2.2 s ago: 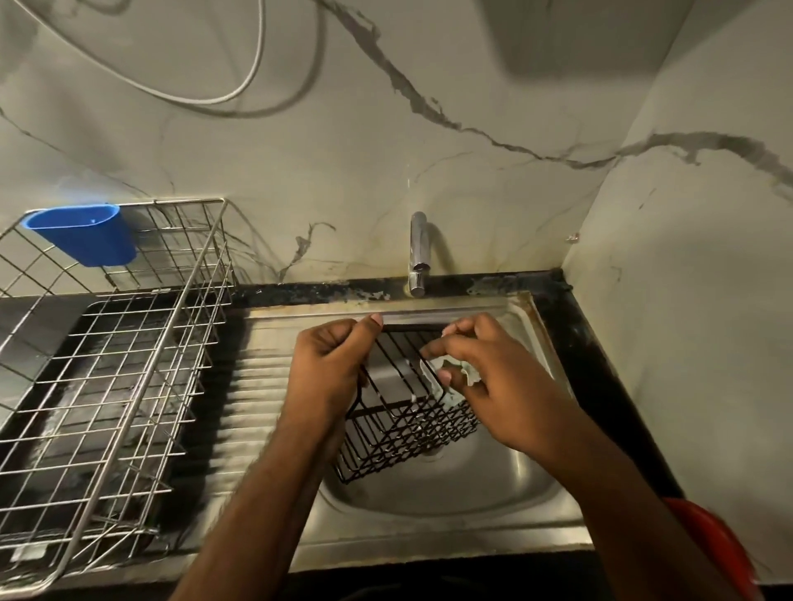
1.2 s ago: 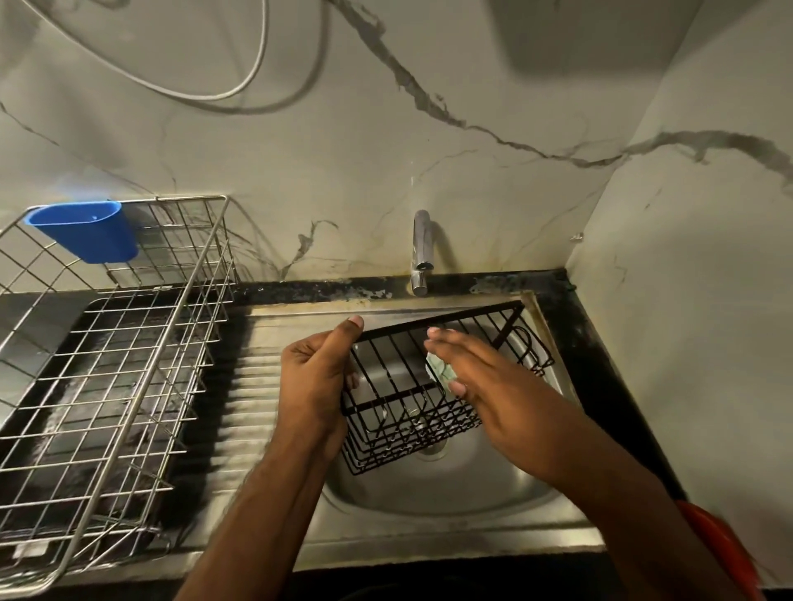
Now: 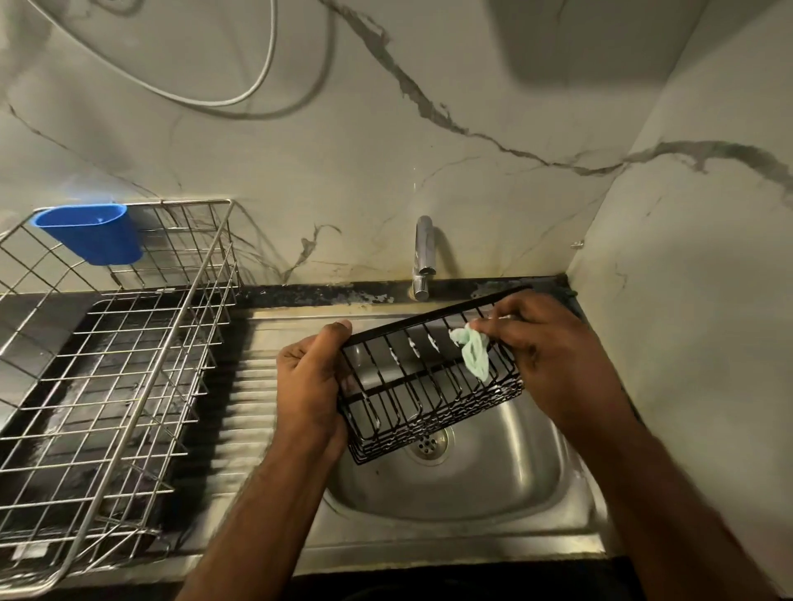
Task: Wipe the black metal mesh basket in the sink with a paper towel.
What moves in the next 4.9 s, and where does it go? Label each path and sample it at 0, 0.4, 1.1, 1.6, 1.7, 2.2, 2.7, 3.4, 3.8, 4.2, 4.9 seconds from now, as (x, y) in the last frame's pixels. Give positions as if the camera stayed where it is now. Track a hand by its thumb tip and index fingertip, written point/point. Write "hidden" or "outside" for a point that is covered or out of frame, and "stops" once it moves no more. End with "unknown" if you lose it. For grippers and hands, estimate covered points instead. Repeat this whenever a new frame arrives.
black wire basket: (434, 377) (429, 369) (444, 361) (436, 358) (440, 360) (442, 368) (431, 363) (429, 354) (426, 325) (417, 320) (430, 316)
crumpled paper towel: (473, 349) (495, 323) (423, 344) (391, 378) (400, 382) (517, 291) (534, 286) (545, 263) (407, 344) (498, 287) (539, 265)
left hand: (349, 325)/(342, 368) (331, 326)/(325, 357) (343, 328)/(340, 356) (337, 326)/(330, 356) (338, 327)/(332, 359) (336, 330)/(332, 366) (318, 331)/(314, 359) (325, 332)/(324, 352) (329, 330)/(341, 350) (303, 336)/(308, 376) (287, 334)/(321, 347)
right hand: (508, 346)/(478, 323) (540, 332)/(514, 301) (406, 400)/(374, 373) (426, 400)/(392, 376) (443, 392)/(406, 379) (555, 301)/(538, 284) (573, 300)/(548, 279) (539, 306)/(530, 274) (398, 383)/(385, 344) (505, 341)/(492, 301) (521, 298)/(513, 284)

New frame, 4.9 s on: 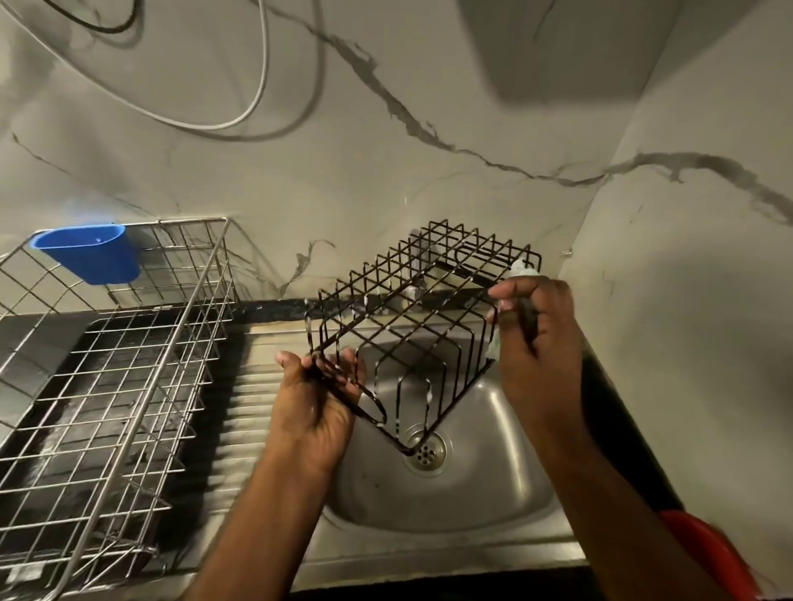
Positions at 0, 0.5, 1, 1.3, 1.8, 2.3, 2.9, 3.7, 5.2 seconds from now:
black wire basket: (419, 325) (439, 366) (444, 425) (457, 436) (441, 435) (408, 411) (378, 383) (314, 341) (395, 365)
crumpled paper towel: (520, 273) (498, 325) (478, 340) (471, 310) (416, 315) (415, 340) (403, 366) (418, 375) (387, 393)
left hand: (281, 346)/(314, 358) (395, 322)/(405, 307) (388, 341)/(399, 322) (398, 336)/(415, 318) (393, 324)/(409, 303) (340, 303)/(356, 300) (290, 299)/(304, 294) (205, 288)/(219, 281) (346, 264)/(368, 265)
right hand: (505, 304)/(496, 291) (488, 323)/(474, 311) (471, 344)/(465, 311) (460, 310)/(459, 277) (451, 358)/(425, 304) (456, 377)/(418, 346) (417, 396)/(391, 377) (447, 396)/(418, 389) (400, 394)/(386, 394)

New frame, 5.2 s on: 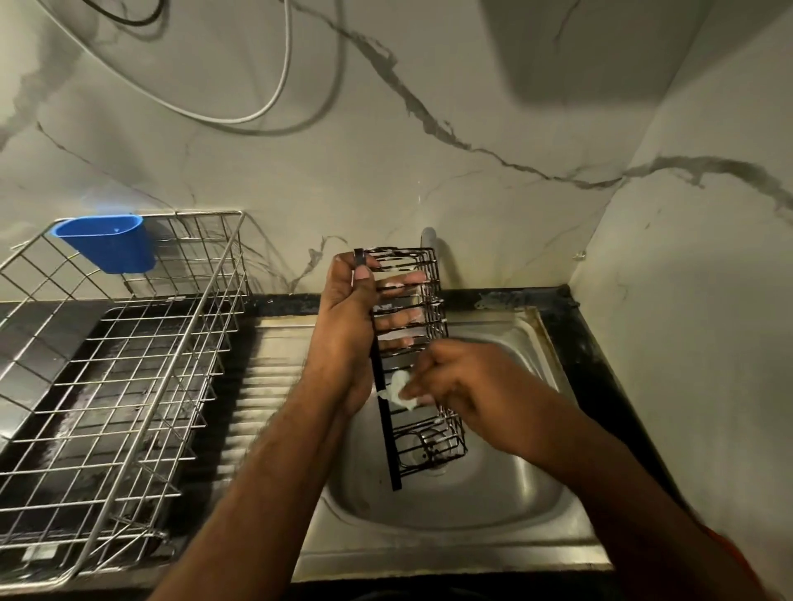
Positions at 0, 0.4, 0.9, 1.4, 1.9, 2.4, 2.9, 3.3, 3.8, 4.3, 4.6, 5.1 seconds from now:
black wire basket: (409, 362) (434, 380) (416, 367) (448, 389) (403, 355) (399, 354) (361, 345) (371, 354) (361, 350) (401, 376) (388, 365) (374, 364)
crumpled paper towel: (400, 389) (415, 302) (404, 329) (429, 302) (408, 368) (414, 358) (413, 372) (403, 366) (401, 363) (404, 363) (383, 306) (388, 355)
left hand: (364, 260)/(385, 262) (393, 265)/(411, 265) (367, 262)/(385, 259) (403, 276)/(422, 265) (347, 255)/(367, 250) (338, 263)/(355, 254) (279, 279)/(294, 269) (288, 298)/(295, 286) (280, 298)/(285, 286) (323, 292)/(338, 286) (312, 283)/(327, 277) (294, 300)/(302, 292)
right hand: (413, 391)/(399, 390) (435, 321)/(418, 287) (396, 366)/(374, 354) (441, 293)/(427, 270) (426, 391)/(405, 380) (425, 377)/(408, 368) (441, 412)/(416, 410) (410, 388)/(394, 379) (422, 397)/(397, 366) (395, 339)/(377, 320) (371, 355)/(361, 331) (419, 395)/(388, 382)

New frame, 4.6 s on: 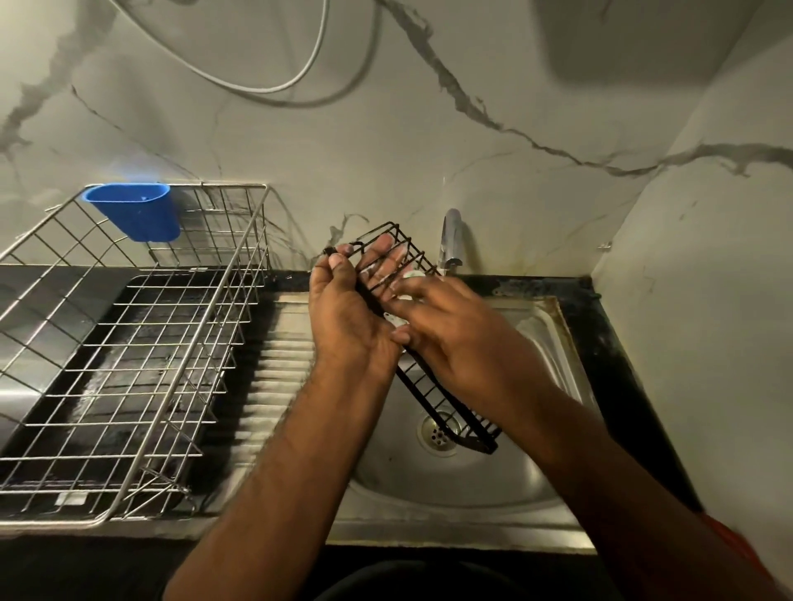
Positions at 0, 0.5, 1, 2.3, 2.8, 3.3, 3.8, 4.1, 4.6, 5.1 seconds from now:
black wire basket: (413, 341) (397, 340) (381, 332) (414, 359) (426, 360) (465, 396) (438, 364) (440, 368) (425, 347) (415, 347)
crumpled paper towel: (413, 280) (414, 330) (438, 353) hidden (425, 314) (432, 267) (431, 314) (425, 315) (461, 334) (449, 333)
left hand: (340, 256)/(356, 250) (321, 273)/(330, 264) (296, 275)/(302, 267) (333, 274)/(345, 267) (383, 256)/(404, 248) (383, 272)/(454, 268) (342, 251)/(411, 237) (344, 253)/(411, 246) (313, 249)/(386, 229) (306, 235)/(381, 218)
right hand: (400, 328)/(389, 305) (444, 370)/(413, 357) (453, 376)/(429, 338) (406, 349)/(398, 327) (428, 314)/(416, 293) (445, 260)/(431, 242) (438, 311)/(427, 294) (431, 315)/(425, 299) (453, 336)/(451, 320) (456, 377)/(444, 309)

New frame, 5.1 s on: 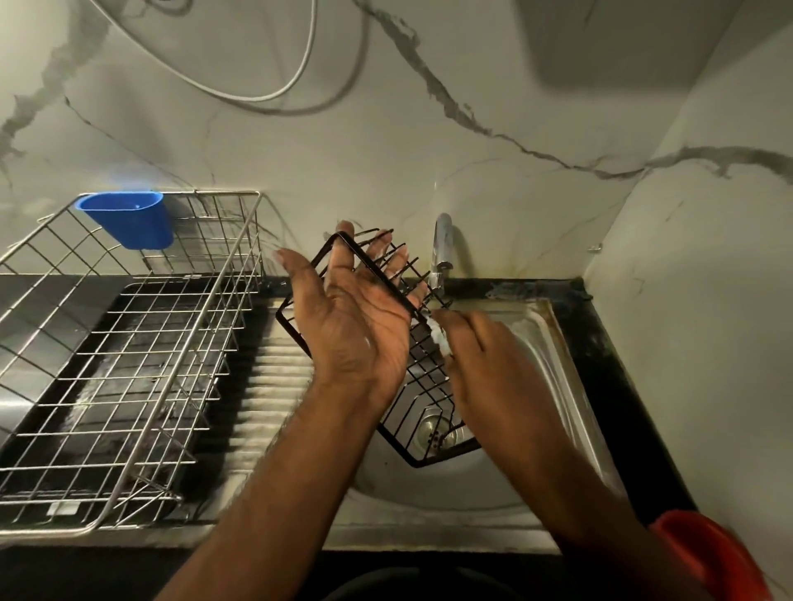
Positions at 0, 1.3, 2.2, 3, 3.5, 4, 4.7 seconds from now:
black wire basket: (403, 349) (430, 290) (450, 321) (463, 314) (459, 306) (444, 302) (387, 282)
crumpled paper towel: (439, 335) (507, 297) (501, 296) (524, 280) (527, 277) (510, 311) (467, 365)
left hand: (293, 239)/(368, 223) (386, 319)/(390, 341) (388, 304)/(385, 311) (399, 292)/(401, 300) (393, 284)/(398, 293) (382, 285)/(384, 293) (322, 278)/(327, 285)
right hand: (446, 378)/(433, 312) (491, 297)/(501, 265) (506, 291)/(498, 283) (511, 296)/(536, 252) (530, 280)/(527, 256) (514, 319)/(509, 294) (466, 362)/(453, 345)

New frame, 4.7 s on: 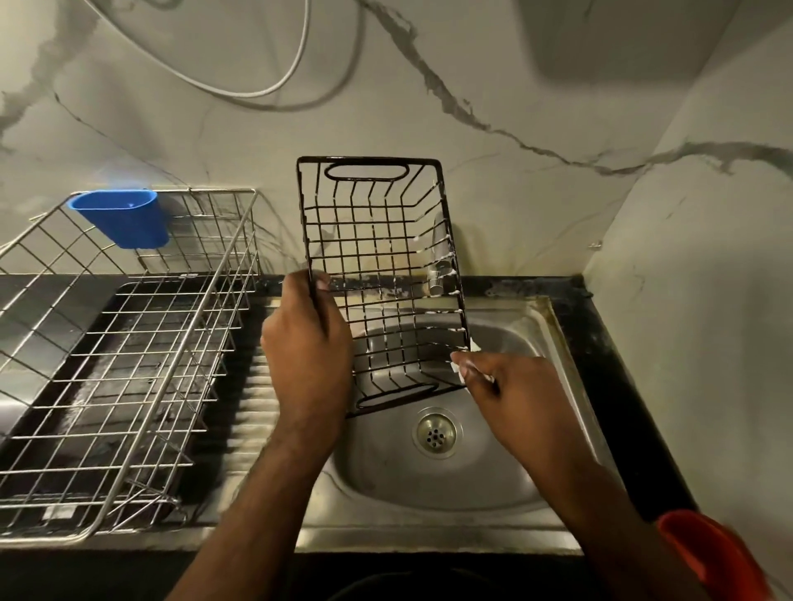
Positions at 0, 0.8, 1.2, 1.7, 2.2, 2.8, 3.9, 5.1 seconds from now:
black wire basket: (384, 283) (394, 279) (410, 290) (462, 325) (466, 331) (471, 343) (482, 358) (454, 341)
crumpled paper towel: (466, 366) (501, 289) (507, 262) (553, 224) (575, 197) (535, 213) (554, 152) (476, 240)
left hand: (317, 279)/(322, 286) (320, 273)/(330, 283) (338, 276)/(346, 285) (400, 300)/(402, 300) (397, 282)/(406, 288) (411, 292)/(413, 298) (430, 304)/(434, 297) (438, 270)/(430, 234)
right hand: (465, 363)/(451, 346) (511, 277)/(506, 250) (511, 267)/(511, 233) (560, 230)/(561, 200) (593, 211)/(580, 165) (538, 206)/(533, 181) (563, 159)/(570, 119) (492, 243)/(460, 219)

